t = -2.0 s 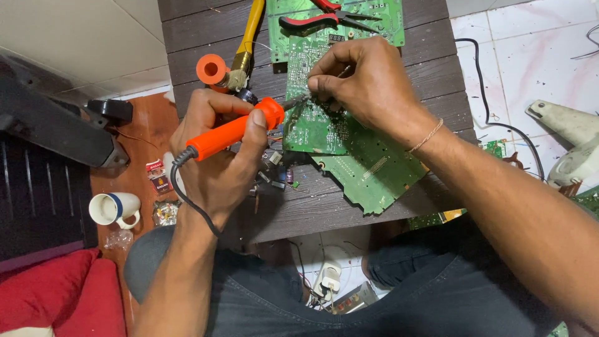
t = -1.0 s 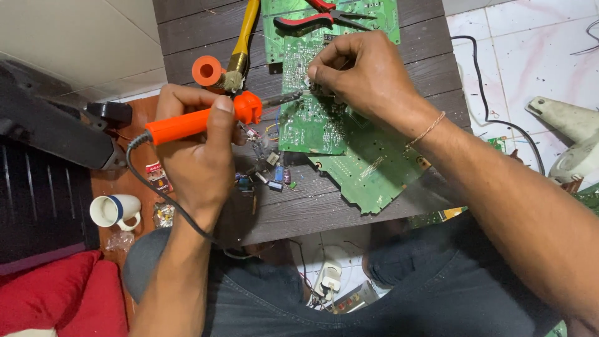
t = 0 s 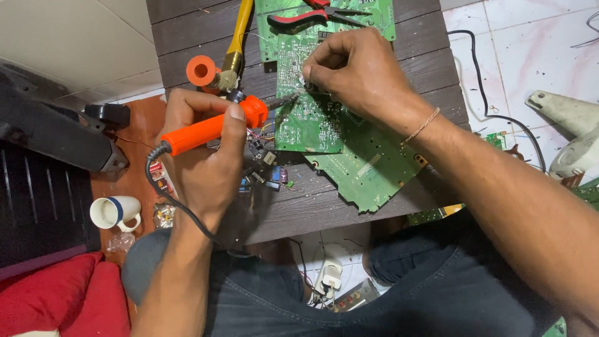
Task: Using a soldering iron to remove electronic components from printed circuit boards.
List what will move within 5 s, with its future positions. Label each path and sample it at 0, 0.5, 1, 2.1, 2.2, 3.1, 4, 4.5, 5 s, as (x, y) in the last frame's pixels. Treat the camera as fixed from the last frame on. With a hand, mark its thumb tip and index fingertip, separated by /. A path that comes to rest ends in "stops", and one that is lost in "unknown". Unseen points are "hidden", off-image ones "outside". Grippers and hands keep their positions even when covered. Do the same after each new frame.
orange soldering iron: (219, 125) (224, 131) (225, 131) (225, 133) (230, 134) (215, 133) (199, 131) (217, 133) (215, 133)
left hand: (237, 111)/(224, 114) (243, 116)/(231, 117) (246, 116)/(233, 117) (245, 118)/(232, 118) (249, 119)/(236, 121) (234, 116)/(223, 118) (216, 115)/(209, 117) (234, 115)/(225, 119) (233, 115)/(222, 119)
right hand: (311, 75)/(311, 75) (311, 75)/(311, 75) (311, 75)/(311, 76) (311, 75)/(313, 77) (310, 76)/(314, 77) (311, 77)/(312, 76) (308, 95)/(312, 90) stops

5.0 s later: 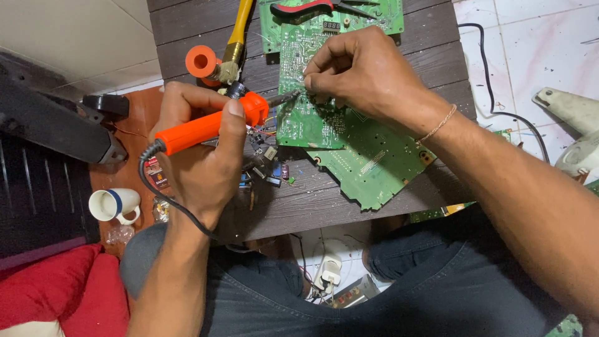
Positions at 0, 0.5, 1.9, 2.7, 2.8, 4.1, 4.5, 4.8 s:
left hand: (234, 106)/(222, 110) (233, 104)/(220, 110) (231, 108)/(217, 114) (230, 110)/(218, 117) (232, 111)/(220, 118) (225, 113)/(214, 120) (234, 111)/(220, 119) (236, 111)/(223, 119)
right hand: (310, 87)/(313, 83) (309, 86)/(312, 82) (305, 88)/(308, 83) (304, 87)/(305, 83) (304, 87)/(305, 82) (298, 68)/(301, 67) (299, 69)/(305, 72) (299, 70)/(304, 71)

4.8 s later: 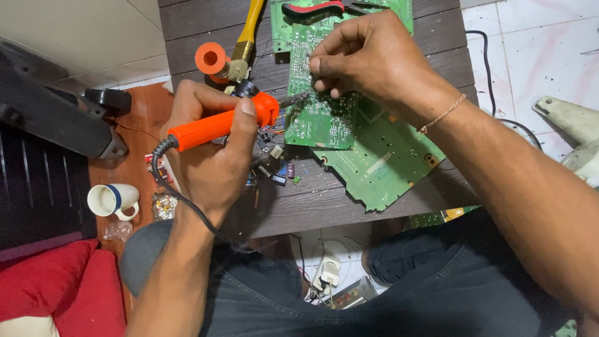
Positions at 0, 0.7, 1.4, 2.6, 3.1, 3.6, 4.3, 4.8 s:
right hand: (310, 66)/(316, 67) (311, 69)/(316, 71) (309, 75)/(311, 72) (310, 78)/(313, 73) (309, 80)/(310, 75) (308, 79)/(311, 75) (312, 73)/(313, 69) (313, 71)/(316, 67)

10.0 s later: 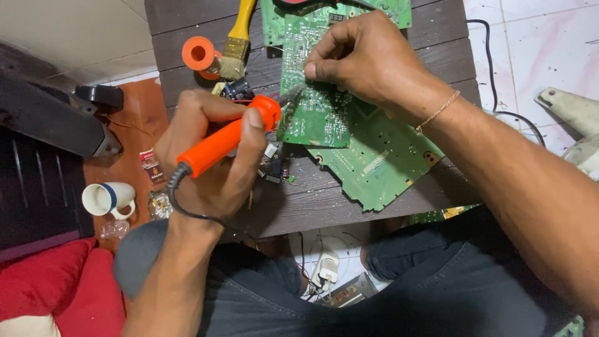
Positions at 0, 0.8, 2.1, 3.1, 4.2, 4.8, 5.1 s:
orange soldering iron: (234, 135) (233, 136) (222, 134) (218, 128) (193, 128) (83, 84) (86, 78)
left hand: (252, 112)/(237, 121) (252, 115)/(241, 121) (243, 112)/(229, 117) (239, 108)/(226, 111) (211, 102)/(201, 105) (47, 73)/(92, 69) (55, 73)/(95, 61)
right hand: (309, 74)/(312, 70) (308, 74)/(312, 69) (309, 75)/(313, 71) (311, 73)/(314, 69) (312, 72)/(317, 68) (311, 67)/(313, 63) (306, 57)/(309, 58)

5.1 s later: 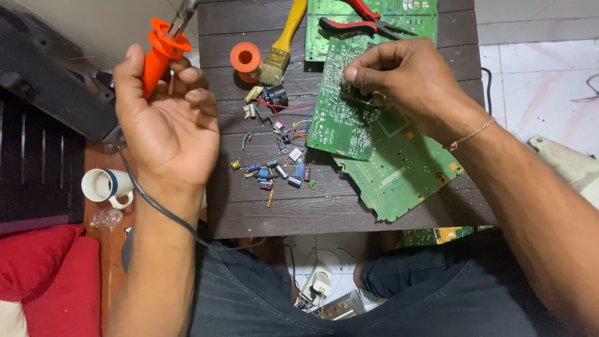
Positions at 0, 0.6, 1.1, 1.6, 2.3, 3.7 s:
orange soldering iron: (155, 64) (167, 68) (130, 75) (111, 111) (196, 103) (292, 107)
narrow green circuit board with digit display: (347, 100) (347, 100) (347, 100) (347, 100) (351, 90) (381, 103)
short piece of solder wire: (355, 98) (393, 75) (430, 52) (417, 67) hidden hidden
left hand: (132, 54)/(165, 50) (140, 61)/(169, 49) (91, 66)/(145, 53) (140, 93)/(130, 53) (255, 111)/(250, 99) (332, 121)/(331, 116)
right hand: (347, 77)/(348, 78) (322, 72)/(324, 71) (438, 0)/(415, 30) (382, 76)/(398, 56) (370, 72)/(396, 49) (414, 65)/(406, 65)

